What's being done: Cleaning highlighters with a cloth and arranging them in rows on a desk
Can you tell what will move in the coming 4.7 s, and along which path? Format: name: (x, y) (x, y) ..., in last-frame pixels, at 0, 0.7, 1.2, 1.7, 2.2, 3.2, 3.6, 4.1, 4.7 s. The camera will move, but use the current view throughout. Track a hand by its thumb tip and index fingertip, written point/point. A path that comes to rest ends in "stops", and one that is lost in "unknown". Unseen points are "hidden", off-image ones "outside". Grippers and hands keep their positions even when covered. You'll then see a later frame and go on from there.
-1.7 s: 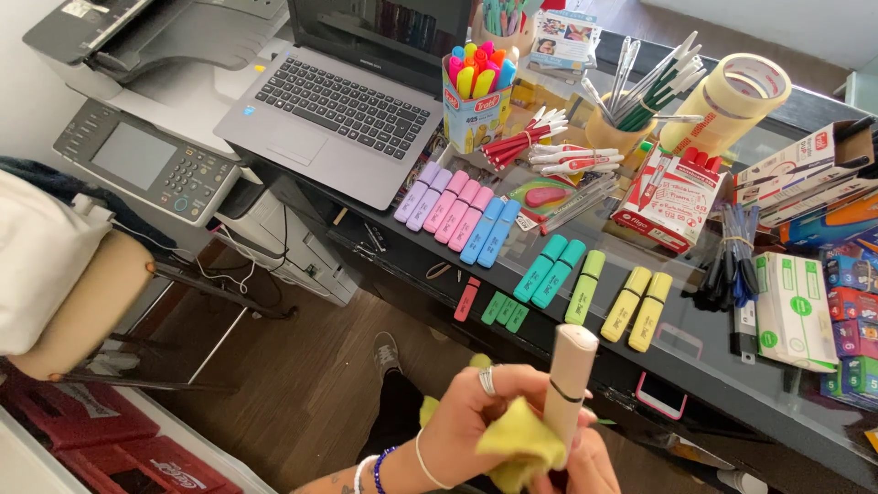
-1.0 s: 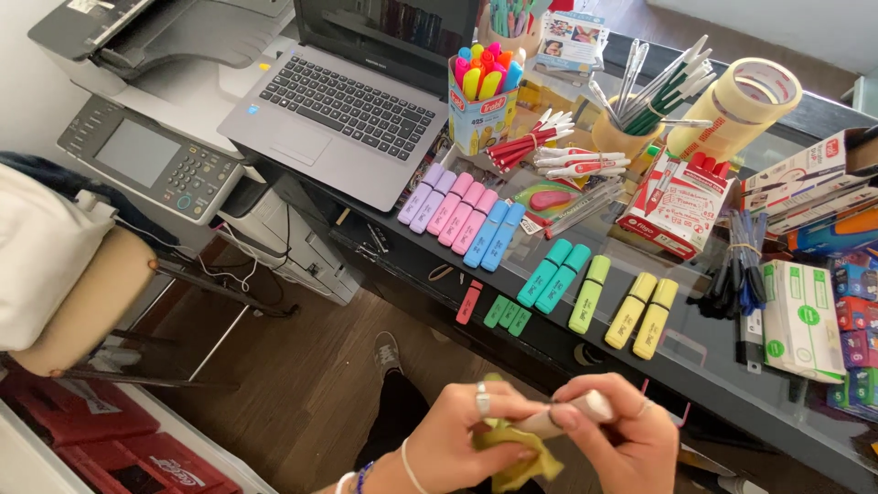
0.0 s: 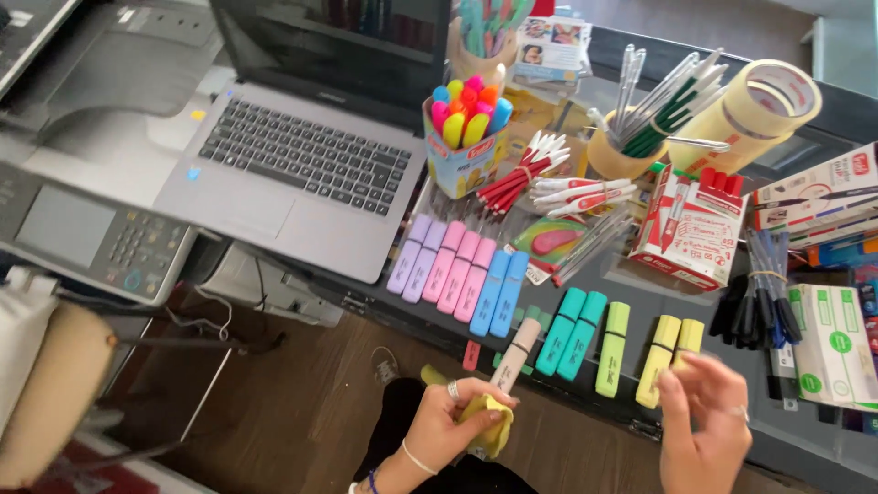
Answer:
beige highlighter: (514, 357) (526, 333) (526, 333) (526, 333) (526, 333) (526, 333) (526, 333) (539, 301) (533, 311)
yellow cloth: (487, 423) (494, 419) (434, 463) (421, 436) (326, 310) stops
left hand: (503, 412)/(510, 401) (513, 447)/(498, 439) (415, 460)/(379, 383) (421, 410)/(400, 390) (391, 354)/(376, 345) (420, 344)/(405, 304) (431, 336)/(423, 289) (398, 324)/(400, 276) (371, 297)/(375, 255)
right hand: (667, 376)/(684, 360) (489, 474)/(499, 421) (476, 475)/(502, 477) (455, 474)/(457, 423) (505, 479)/(498, 461) (521, 454)/(519, 442) (478, 413)/(489, 369) (475, 354)/(522, 314) (560, 452)/(639, 467)

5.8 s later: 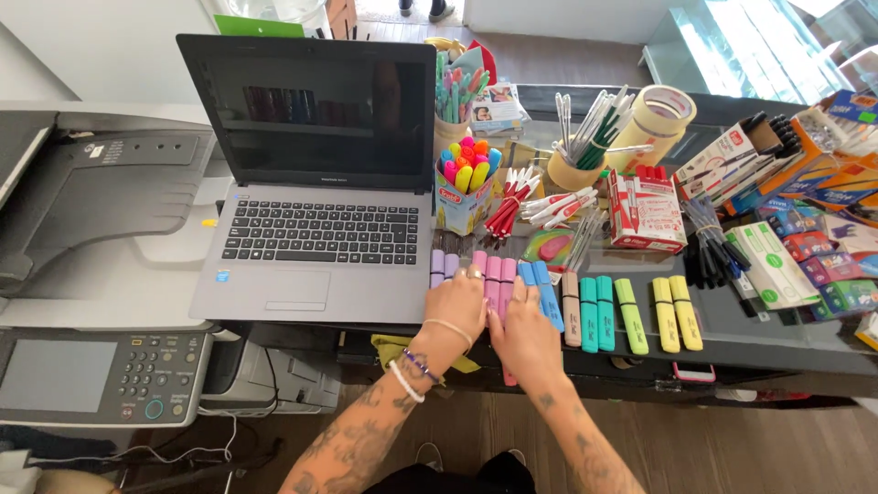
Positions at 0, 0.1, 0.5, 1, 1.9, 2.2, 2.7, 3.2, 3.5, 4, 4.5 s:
three pink highlighters: (492, 279) (492, 279) (496, 295) (501, 282) (453, 453) (442, 444) (446, 441) (486, 439) (583, 429) outside outside
three green highlighters: (545, 362) (545, 362) (545, 362) (545, 362) (545, 362) (548, 387) (552, 429) (557, 472) (703, 486) outside outside
left hand: (485, 300)/(473, 279) (488, 294)/(471, 274) (502, 290)/(482, 284) (512, 279)/(486, 291) (472, 489)/(481, 476) (460, 473)/(471, 463) (467, 473)/(473, 463) (496, 472)/(504, 477) (589, 459)/(599, 451) outside outside
right hand: (490, 311)/(519, 278) (489, 303)/(521, 276) (497, 307)/(518, 288) (497, 299)/(518, 274) (529, 376)/(557, 364) (515, 349)/(536, 334) (532, 356)/(546, 362) (529, 491)/(545, 491) (647, 469)/(657, 483) outside outside

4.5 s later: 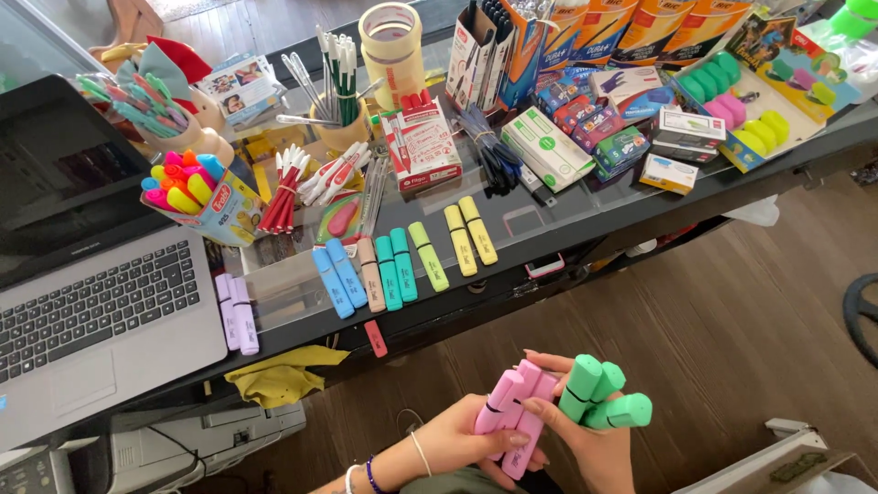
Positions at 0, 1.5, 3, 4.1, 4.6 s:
three pink highlighters: (514, 412) (457, 430) (610, 390) (494, 374) (385, 429)
three green highlighters: (598, 395) (622, 445) (735, 470) (576, 372) (477, 382)
left hand: (527, 439)/(542, 435) (460, 385)/(482, 372) (629, 430)/(643, 413) (524, 408)/(528, 384) (397, 460)/(417, 444)
right hand: (529, 398)/(554, 406) (546, 454)/(565, 440) (708, 457)/(682, 443) (553, 376)/(547, 362) (440, 404)/(452, 388)

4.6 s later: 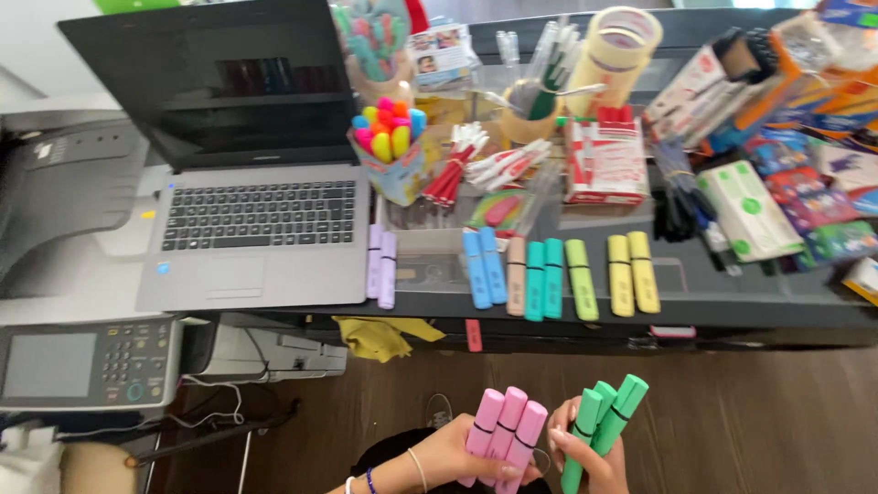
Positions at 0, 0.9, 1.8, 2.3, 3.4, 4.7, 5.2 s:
three pink highlighters: (503, 435) (503, 424) (501, 423) (481, 394) (409, 377) (416, 387) (382, 402)
three green highlighters: (599, 425) (563, 399) (679, 252) (681, 267) stops
coral red highlighter: (473, 335) (473, 335) (473, 335) (473, 335) (473, 335) (438, 359) (409, 381)
left hand: (517, 474)/(529, 463) (522, 456)/(526, 438) (524, 455)/(533, 437) (507, 413)/(511, 387) (430, 393)/(426, 374) (444, 391)/(449, 346) (403, 393)/(411, 363)
right hand: (556, 431)/(571, 420) (523, 424)/(504, 362) (661, 271)/(715, 238) (628, 345)/(632, 312) (409, 391)/(408, 363) (447, 385)/(454, 379) (376, 292)/(385, 263)

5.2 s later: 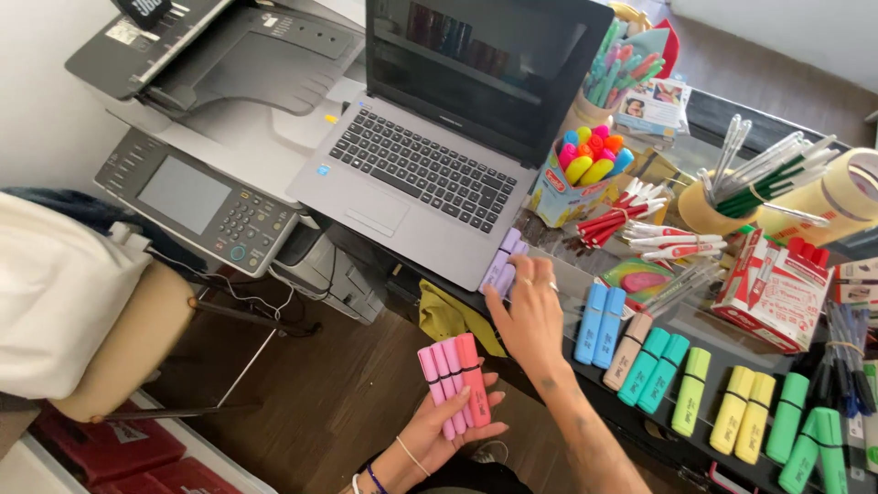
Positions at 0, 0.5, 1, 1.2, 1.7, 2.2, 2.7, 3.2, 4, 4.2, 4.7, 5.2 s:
three pink highlighters: (443, 384) (440, 358) (464, 350) (466, 366) (463, 400) (478, 431) (490, 445) (501, 441) (511, 444) (532, 435) (568, 419) (585, 405)
coral red highlighter: (473, 380) (468, 351) (496, 317) (498, 324) (509, 387) (519, 442) (530, 465) (532, 460) (548, 465) (565, 467) (601, 457) (585, 449)
lilac highlighter: (509, 269) (533, 283) (488, 340) (492, 353) (481, 431) (488, 459) (495, 463) (510, 454) (522, 460) (541, 460) (575, 442) (564, 434)
lilac highlighter: (499, 259) (499, 259) (499, 259) (499, 259) (499, 259) (499, 259) (499, 259) (499, 259) (499, 259) (516, 255) (551, 306) (549, 412)
left hand: (469, 389)/(483, 365) (462, 361)/(479, 343) (479, 358)/(492, 351) (488, 375)/(501, 369) (481, 421)/(500, 409) outside/(502, 477) outside/(520, 464) outside/(516, 481) (489, 297)/(476, 280) (512, 284)/(511, 256) (527, 313)/(519, 317) (530, 436)/(541, 398)
right hand: (489, 287)/(510, 266) (531, 298)/(542, 294) (493, 361)/(496, 360) (497, 375)/(496, 375) (486, 407)/(477, 367) (490, 478)/(476, 413) (486, 483)/(493, 446) (475, 478)/(469, 454) (504, 454)/(527, 422) (530, 447)/(557, 415) (562, 426)/(580, 415) (560, 415)/(577, 401)

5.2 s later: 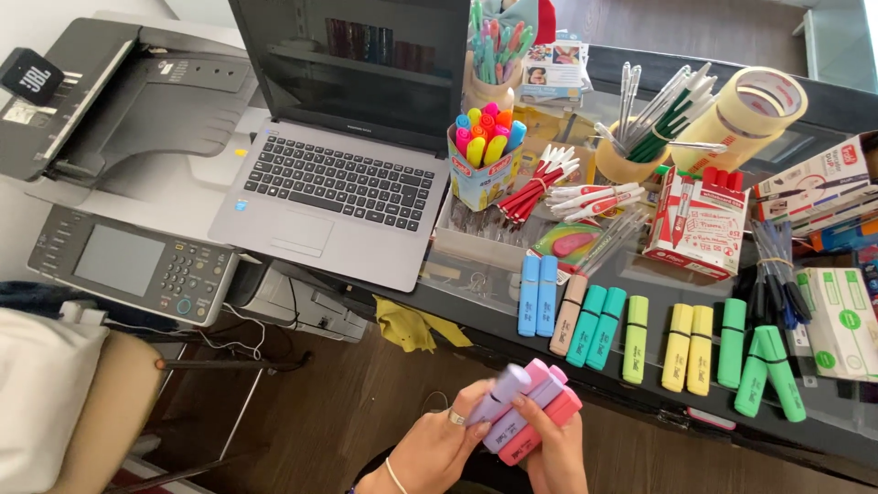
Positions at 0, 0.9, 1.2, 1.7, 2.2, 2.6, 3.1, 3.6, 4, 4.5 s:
three pink highlighters: (538, 380) (466, 255) (458, 262) (454, 260) (462, 257) (505, 261) (418, 364) (444, 394) (515, 428) (559, 407)
coral red highlighter: (545, 423) (489, 287) (486, 288) (479, 281) (483, 284) (518, 297) (449, 393) (480, 405) (559, 437) (589, 452)
lilac highlighter: (524, 413) (472, 275) (467, 281) (459, 276) (465, 275) (498, 284) (423, 386) (451, 417) (523, 454) (574, 431)
lilac highlighter: (497, 397) (447, 270) (442, 275) (435, 271) (442, 269) (470, 275) (382, 390) (434, 412) (510, 448) (564, 422)
rubber band: hidden hidden hidden hidden hidden hidden hidden (396, 419) (429, 460) (532, 461)
left hand: (484, 424)/(490, 384) (462, 291)/(471, 225) (446, 291)/(475, 243) (454, 309)/(479, 245) (459, 299)/(455, 273) (467, 323)/(482, 269) (493, 271)/(500, 270) (393, 447)/(412, 461) outside/(456, 444) (566, 492)/(538, 418)
right hand: (515, 395)/(532, 378) (445, 282)/(467, 257) (436, 292)/(451, 266) (435, 290)/(459, 287) (435, 286)/(456, 285) (462, 293)/(489, 266) (373, 408)/(374, 376) (454, 428)/(433, 408) (530, 464)/(500, 433) (561, 428)/(551, 392)

